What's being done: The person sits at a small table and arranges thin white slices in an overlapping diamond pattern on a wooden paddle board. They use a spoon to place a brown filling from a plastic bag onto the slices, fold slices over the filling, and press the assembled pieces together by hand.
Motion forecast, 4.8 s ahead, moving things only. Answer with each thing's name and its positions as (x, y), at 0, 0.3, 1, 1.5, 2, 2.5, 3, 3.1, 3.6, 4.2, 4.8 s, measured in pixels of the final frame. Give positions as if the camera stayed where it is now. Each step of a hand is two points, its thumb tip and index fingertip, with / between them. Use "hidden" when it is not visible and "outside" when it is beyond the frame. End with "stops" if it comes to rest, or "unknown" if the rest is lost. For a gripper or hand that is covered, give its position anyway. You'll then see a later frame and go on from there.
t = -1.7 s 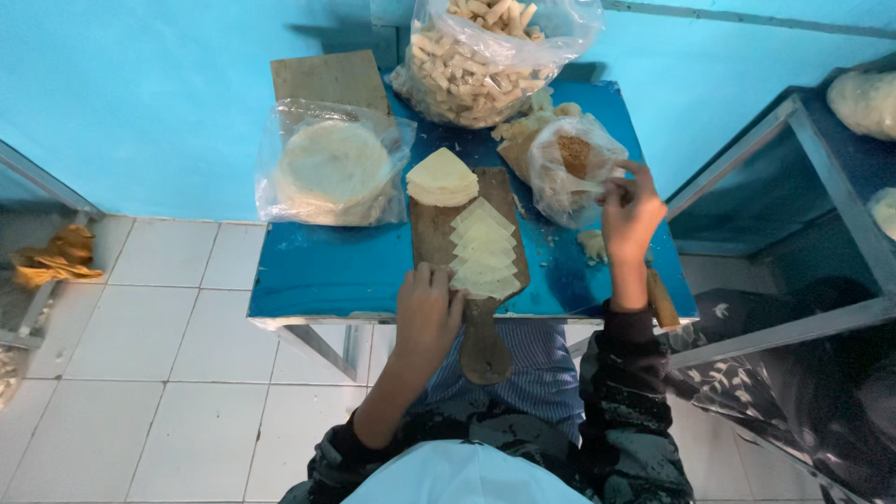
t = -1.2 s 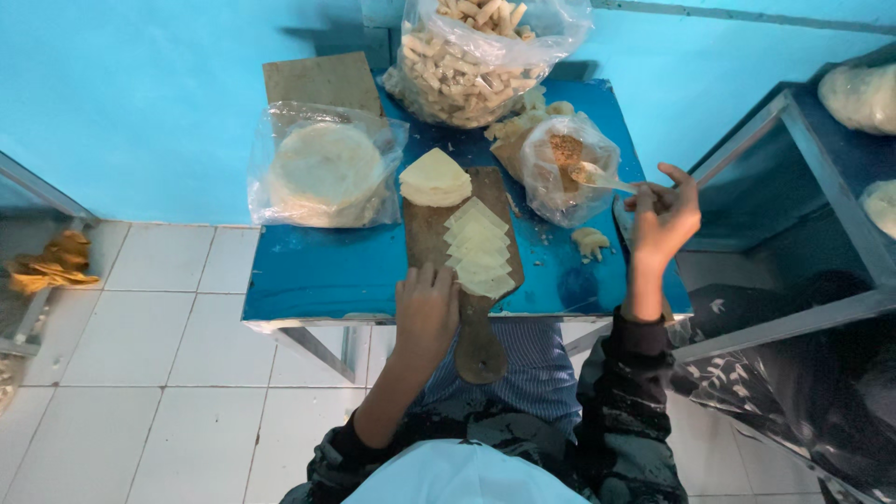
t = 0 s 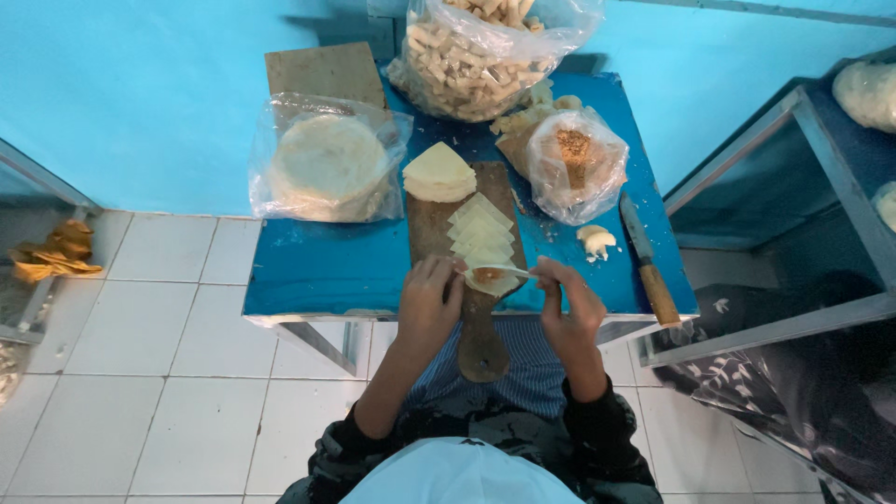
small white plastic spoon: (504, 272) (504, 270) (601, 188) hidden hidden hidden hidden hidden hidden hidden hidden
left hand: (459, 279)/(460, 269) (459, 279)/(461, 269) (473, 283)/(478, 270) (475, 290)/(478, 279) (480, 288)/(481, 278) (480, 287)/(480, 273) (482, 302)/(479, 280) (483, 289)/(481, 281) (477, 274)/(478, 270) (475, 280)/(477, 271) (474, 269)/(475, 261)
right hand: (548, 273)/(544, 260) (551, 271)/(547, 259) (612, 194)/(632, 165) (515, 286)/(532, 252) (504, 279)/(529, 247) (492, 287)/(504, 263) (501, 287)/(502, 261) (501, 288)/(503, 261) (500, 274)/(497, 237) (496, 278)/(490, 235) (495, 269)/(485, 233)

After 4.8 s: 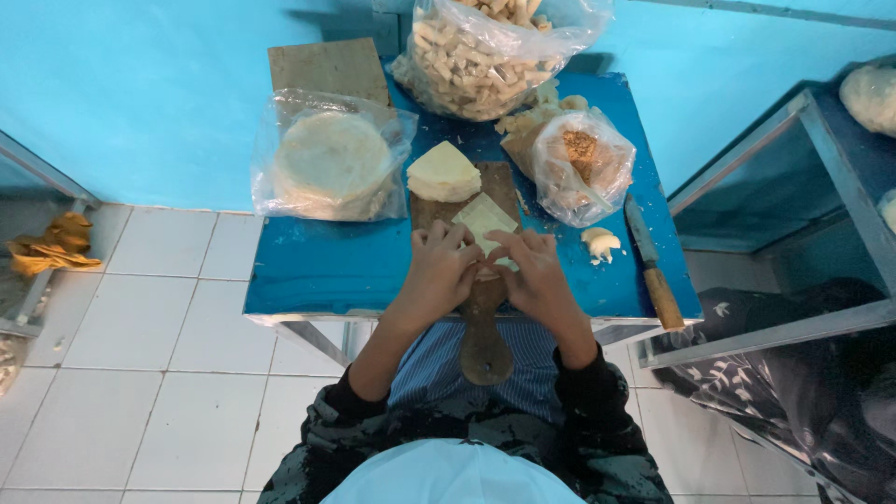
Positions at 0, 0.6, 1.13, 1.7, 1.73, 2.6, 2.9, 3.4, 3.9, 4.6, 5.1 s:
small white plastic spoon: hidden hidden hidden hidden hidden hidden (603, 184) (606, 183) (608, 182) (499, 257) (506, 264)
thin pale wrapper slice: (487, 266) (486, 262) (485, 248) (495, 245) (495, 247) hidden hidden hidden hidden hidden hidden
left hand: (476, 269)/(477, 261) (476, 267)/(476, 260) (473, 258)/(473, 253) (486, 262)/(476, 221) (487, 262)/(478, 221) (471, 260)/(462, 231) (468, 270)/(444, 251) (470, 264)/(459, 253) (464, 260)/(461, 230) stops
right hand: (497, 269)/(488, 233) (493, 273)/(490, 239) (494, 263)/(491, 241) (502, 246)/(523, 210) (504, 249)/(522, 212) (586, 66)/outside (597, 187)/(610, 174) (590, 183)/(590, 160) (656, 189)/(669, 170) (545, 273)/(548, 264) (552, 283)/(545, 277)

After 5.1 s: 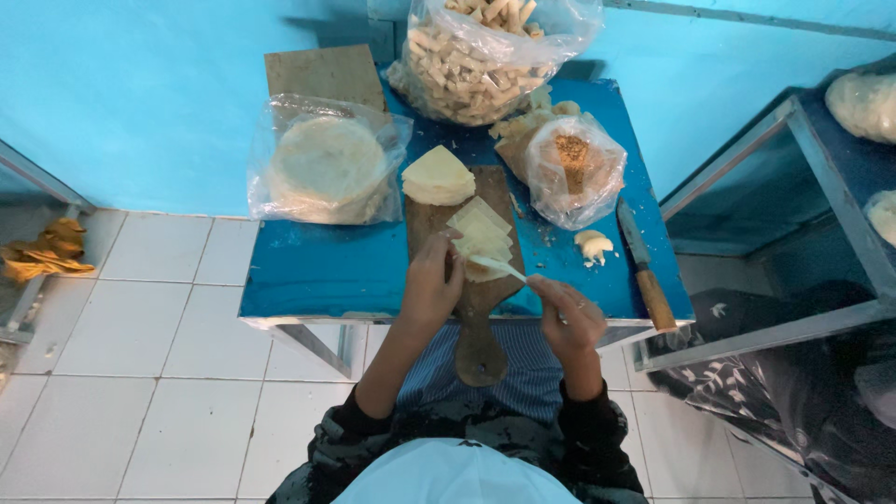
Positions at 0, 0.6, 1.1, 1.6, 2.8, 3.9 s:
left hand: (460, 257)/(457, 237) (470, 265)/(474, 245) (479, 268)/(476, 263) (481, 270)/(479, 262) (472, 286)/(470, 268) (467, 263)/(467, 258)
right hand: (547, 286)/(539, 279) (549, 236)/(564, 210) (510, 272)/(524, 232) (514, 269)/(525, 226) (490, 271)/(499, 226) (495, 258)/(483, 214)

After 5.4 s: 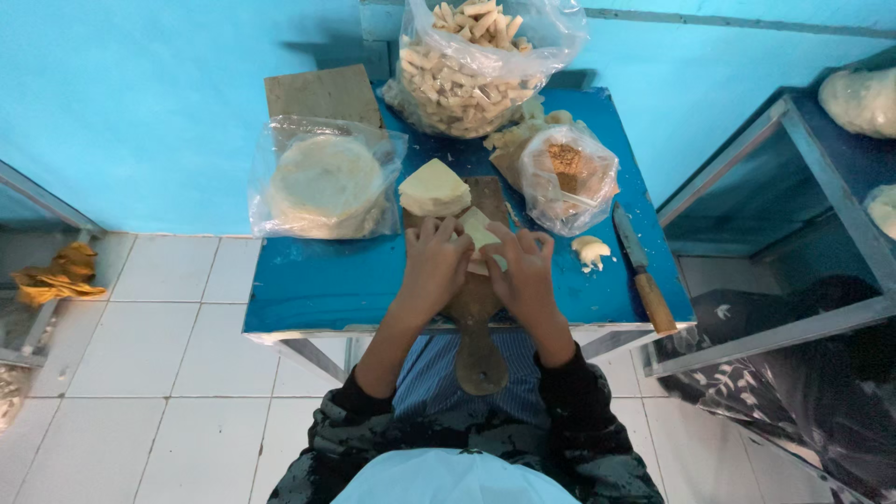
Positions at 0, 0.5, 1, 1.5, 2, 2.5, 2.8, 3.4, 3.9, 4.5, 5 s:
small white plastic spoon: hidden hidden hidden hidden (582, 198) (580, 190) (585, 190) (547, 231) (494, 272) (547, 223) (587, 187)
left hand: (466, 255)/(466, 253) (460, 243)/(462, 220) (489, 255)/(471, 221) (466, 244)/(453, 221) (462, 263)/(447, 247) (461, 260)/(453, 247) (457, 267)/(449, 247) (458, 267)/(453, 247) (459, 266)/(450, 246) (459, 267)/(447, 255) (463, 273)/(453, 252)
right hand: (487, 257)/(488, 232) (486, 246)/(490, 207) (497, 257)/(508, 210) (565, 72)/(600, 10) (585, 204)/(595, 188) (580, 184)/(588, 171) (609, 185)/(623, 172) (588, 231)/(605, 218) (529, 291)/(530, 288) (603, 234)/(616, 227) (617, 184)/(637, 167)

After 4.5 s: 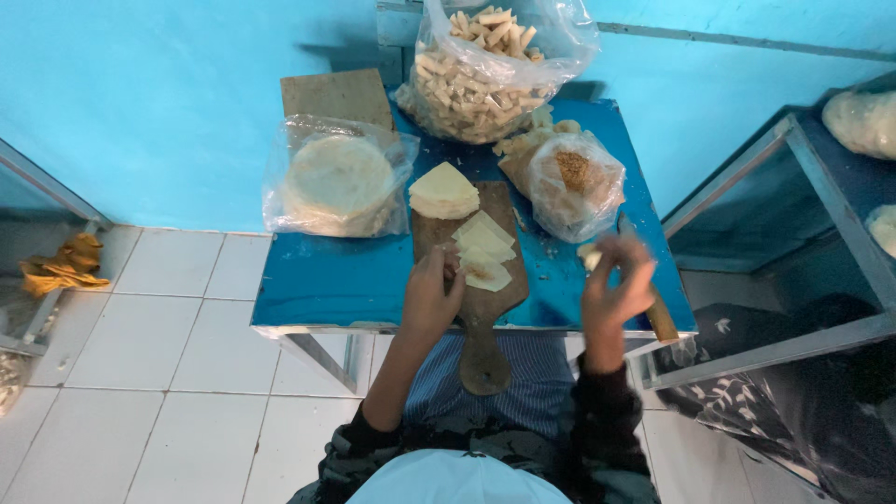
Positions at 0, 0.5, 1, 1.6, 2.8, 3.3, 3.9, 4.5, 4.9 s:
small white plastic spoon: (551, 231) (592, 197) (540, 252) (550, 250) hidden hidden hidden hidden hidden
left hand: (463, 271)/(451, 259) (467, 277)/(458, 256) (465, 276)/(458, 255) (467, 271)/(465, 251) (481, 280)/(479, 274) (478, 283)/(476, 275) (473, 277)/(474, 269) (475, 283)/(474, 274) (470, 278)/(472, 272)
right hand: (607, 243)/(620, 237) (621, 195)/(642, 179) (585, 253)/(604, 242) (584, 275)/(598, 271) (498, 281)/(514, 250) (501, 295)/(504, 266) (491, 276)/(498, 242) (493, 282)/(487, 250) (494, 277)/(487, 243)

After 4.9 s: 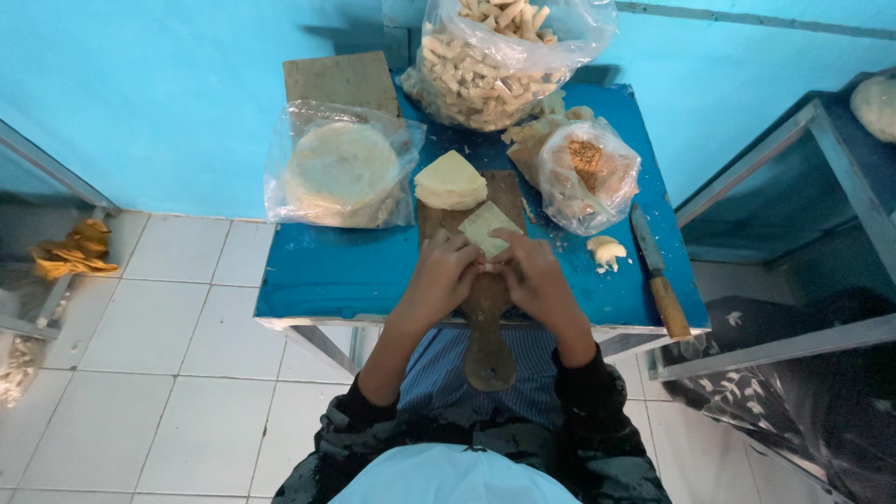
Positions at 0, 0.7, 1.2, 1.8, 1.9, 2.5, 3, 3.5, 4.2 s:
thin pale wrapper slice: (489, 259) (488, 250) (483, 243) (497, 232) (500, 236) hidden hidden hidden hidden
left hand: (477, 268)/(479, 263) (479, 269)/(478, 259) (475, 258)/(476, 250) (474, 248)/(468, 218) (485, 252)/(476, 216) (486, 243)/(464, 214) (479, 249)/(460, 230) (471, 237)/(466, 218) (473, 238)/(469, 216)
right hand: (501, 268)/(495, 233) (495, 265)/(490, 237) (494, 257)/(488, 238) (499, 237)/(521, 192) (501, 239)/(529, 193) (550, 118)/(593, 56) (603, 187)/(614, 173) (596, 180)/(597, 168) (621, 212)/(633, 190)

